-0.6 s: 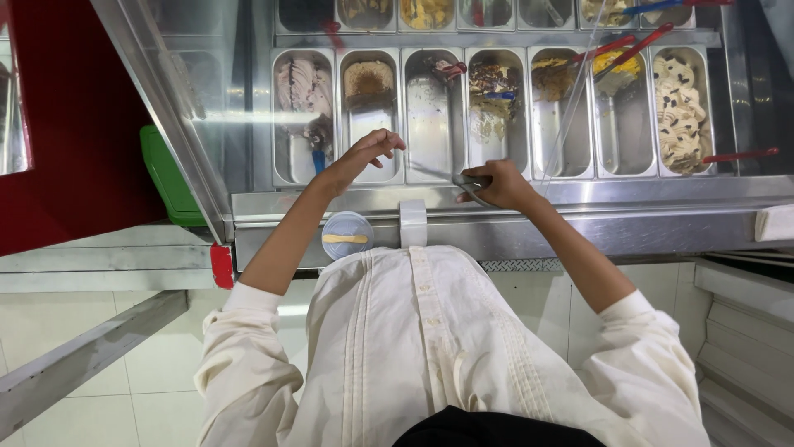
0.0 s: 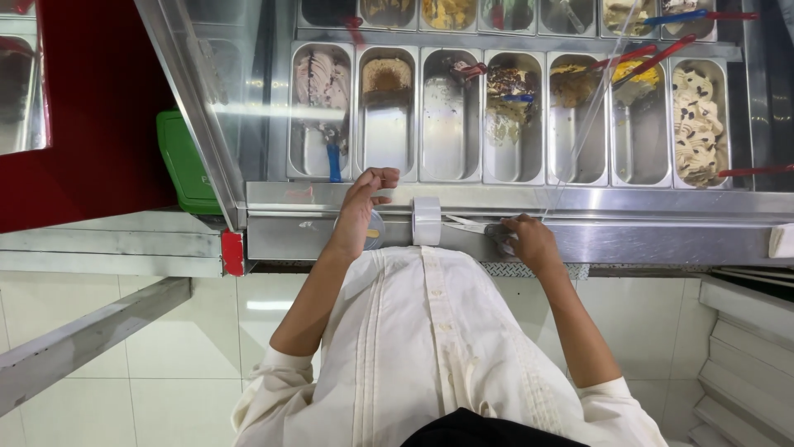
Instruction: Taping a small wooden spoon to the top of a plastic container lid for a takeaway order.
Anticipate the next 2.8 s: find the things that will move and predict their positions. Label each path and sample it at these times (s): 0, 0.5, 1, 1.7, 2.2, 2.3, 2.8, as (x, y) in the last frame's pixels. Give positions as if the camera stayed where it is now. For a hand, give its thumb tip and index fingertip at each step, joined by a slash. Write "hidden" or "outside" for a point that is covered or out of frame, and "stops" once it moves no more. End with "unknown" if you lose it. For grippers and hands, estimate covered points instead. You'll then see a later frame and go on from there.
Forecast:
metal scissors: (485, 228) (507, 261) stops
round plastic container with lid: (371, 231) (371, 231) (371, 231) (367, 240) (381, 240) (387, 236) (404, 228)
small wooden spoon: (370, 232) (370, 232) (370, 232) (365, 240) (378, 238) (382, 234) (407, 232)
strip of clear tape: (413, 180) (399, 198) (394, 205) (416, 222) hidden hidden hidden
left hand: (377, 181)/(396, 178) (366, 207)/(391, 204) (354, 217)/(334, 196) (368, 238)/(352, 225) (348, 241)/(353, 214) (346, 232)/(361, 209) (373, 216)/(384, 196)
right hand: (505, 240)/(501, 217) (412, 202)/(413, 189) (395, 205)/(401, 201) (414, 230)/(435, 170) (417, 232)/(475, 153) (424, 235)/(488, 155) (445, 255)/(512, 162)

